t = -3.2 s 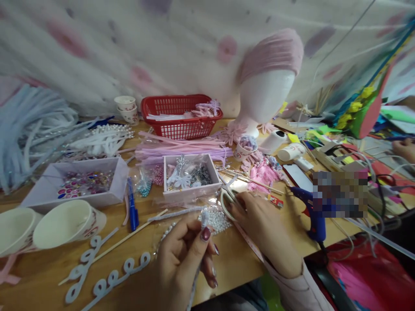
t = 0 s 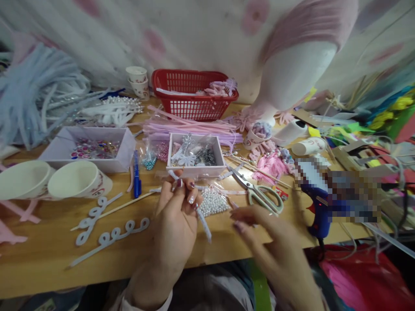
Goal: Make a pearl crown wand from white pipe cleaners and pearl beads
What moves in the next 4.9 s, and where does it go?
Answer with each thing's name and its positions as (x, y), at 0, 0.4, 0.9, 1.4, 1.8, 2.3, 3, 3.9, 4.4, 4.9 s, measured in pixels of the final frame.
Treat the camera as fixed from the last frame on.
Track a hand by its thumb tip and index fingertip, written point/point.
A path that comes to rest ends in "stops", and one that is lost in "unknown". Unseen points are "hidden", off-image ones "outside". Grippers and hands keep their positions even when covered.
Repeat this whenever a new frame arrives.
straight white pipe cleaner: (194, 205) (193, 211) (191, 209) (205, 198) (210, 199) (211, 198) (196, 202) hidden hidden (219, 221)
left hand: (187, 181)/(183, 176) (183, 180)/(183, 183) (161, 178)/(166, 184) (181, 182)/(176, 177) (179, 185)/(179, 184) (178, 181)/(175, 189) (198, 201)/(195, 199) (49, 236)/(52, 230) (82, 238)/(85, 235) (92, 229)/(87, 212)
right hand: (235, 219)/(234, 217) (216, 232)/(210, 238) (217, 226)/(207, 232) (232, 216)/(229, 215) (241, 210)/(237, 208) (239, 211)/(238, 209) (230, 211)/(230, 214) unknown

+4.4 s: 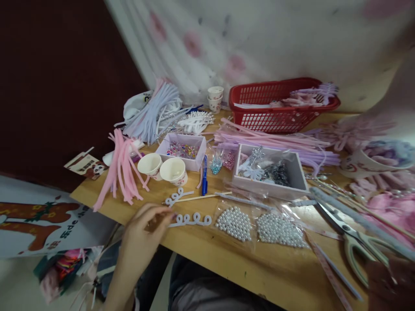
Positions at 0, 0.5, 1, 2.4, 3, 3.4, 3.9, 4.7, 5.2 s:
straight white pipe cleaner: hidden (291, 257) (287, 259) (278, 199) (268, 202) (256, 207) (254, 202) (254, 197) (255, 201)
looped white pipe cleaner: (175, 197) (183, 201) (283, 240) (277, 222) (272, 226) (264, 225) (261, 223) (261, 217) (262, 219)
left hand: (171, 212)/(171, 211) (180, 209)/(177, 195) (275, 243)/(268, 229) (281, 199)/(274, 190) (275, 209)/(263, 192) (273, 217)/(259, 199) (264, 202)/(258, 195) (257, 187)/(255, 188) (256, 193)/(255, 192)

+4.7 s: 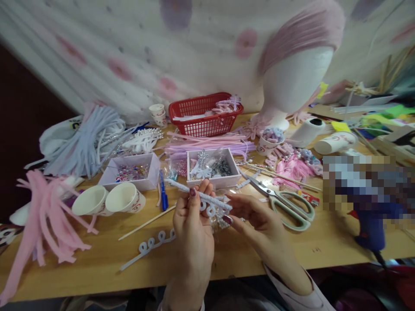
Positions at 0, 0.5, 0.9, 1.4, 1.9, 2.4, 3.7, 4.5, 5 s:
looped white pipe cleaner: (210, 208) (211, 210) (211, 210) (214, 210) (220, 210) stops
left hand: (197, 185)/(198, 186) (198, 191)/(198, 189) (197, 190)/(196, 189) (202, 193)/(202, 192) (220, 202)/(209, 194) (219, 201)/(210, 196) (209, 199)/(200, 197) stops
right hand: (228, 218)/(228, 198) (230, 213)/(231, 204) (232, 214)/(234, 204) (231, 210)/(230, 208) (238, 209)/(236, 205) (235, 214)/(232, 212) (233, 219)/(233, 198) (234, 208)/(240, 207) (238, 205)/(243, 203)

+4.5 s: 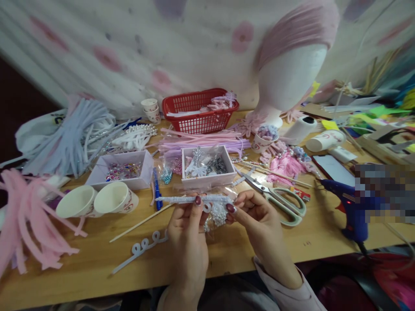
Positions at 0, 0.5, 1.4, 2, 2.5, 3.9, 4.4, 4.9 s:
straight white pipe cleaner: (193, 200) (194, 199) (203, 205) (208, 204) (225, 205) (212, 204) hidden hidden
looped white pipe cleaner: (215, 209) (215, 208) (222, 209) (227, 214) (238, 222) (224, 223) hidden hidden
left hand: (203, 198)/(196, 197) (202, 198)/(196, 197) (212, 201)/(206, 201) (216, 205)/(208, 199) (263, 228)/(243, 217) (245, 226)/(226, 212) unknown
right hand: (230, 206)/(236, 205) (234, 203)/(239, 200) (239, 200)/(242, 204) (242, 208)/(238, 207) (266, 220)/(255, 220) unknown

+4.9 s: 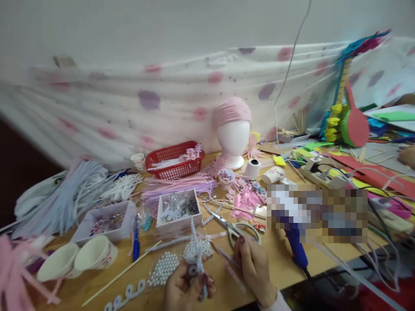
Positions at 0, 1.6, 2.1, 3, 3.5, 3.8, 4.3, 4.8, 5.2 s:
straight white pipe cleaner: hidden (186, 268) (216, 263) (182, 279) (199, 266) (200, 267) (201, 264) (202, 264) (200, 272)
looped white pipe cleaner: hidden (179, 286) (202, 280) (172, 288) (180, 282) (182, 277) (181, 280) (181, 272) (185, 274)
right hand: (241, 242)/(240, 262) (237, 252)/(239, 275) (214, 270)/(209, 268) (253, 239)/(261, 270) (203, 273)/(200, 253) (197, 264)/(202, 271) (191, 268)/(195, 276) (195, 262)/(199, 270) (194, 271)/(198, 279)

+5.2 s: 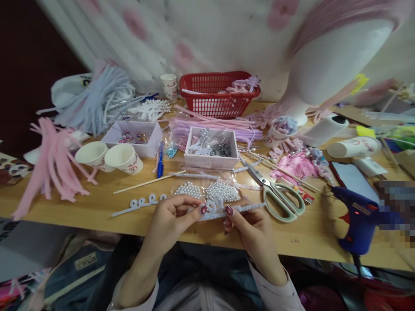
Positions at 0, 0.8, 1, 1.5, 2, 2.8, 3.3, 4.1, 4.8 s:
straight white pipe cleaner: (232, 211) (227, 216) (228, 214) (227, 213) (238, 207) (238, 213) (237, 211) (238, 212) (244, 209)
looped white pipe cleaner: (213, 206) (212, 215) (212, 210) (213, 213) (219, 206) (226, 210) (220, 209) (218, 213) (219, 205)
left hand: (206, 208)/(203, 205) (210, 225)/(214, 216) (212, 222)/(206, 215) (211, 223)/(210, 223) (208, 206)/(203, 203) (215, 213)/(210, 226) (211, 214)/(207, 218) (210, 216)/(209, 217) (223, 212)/(221, 213)
right hand: (227, 207)/(228, 216) (225, 211)/(225, 219) (228, 208)/(228, 214) (223, 211)/(222, 219) (234, 205)/(232, 210) (225, 213)/(229, 224) (234, 206)/(232, 220) (233, 207)/(233, 211) (239, 204)/(240, 209)

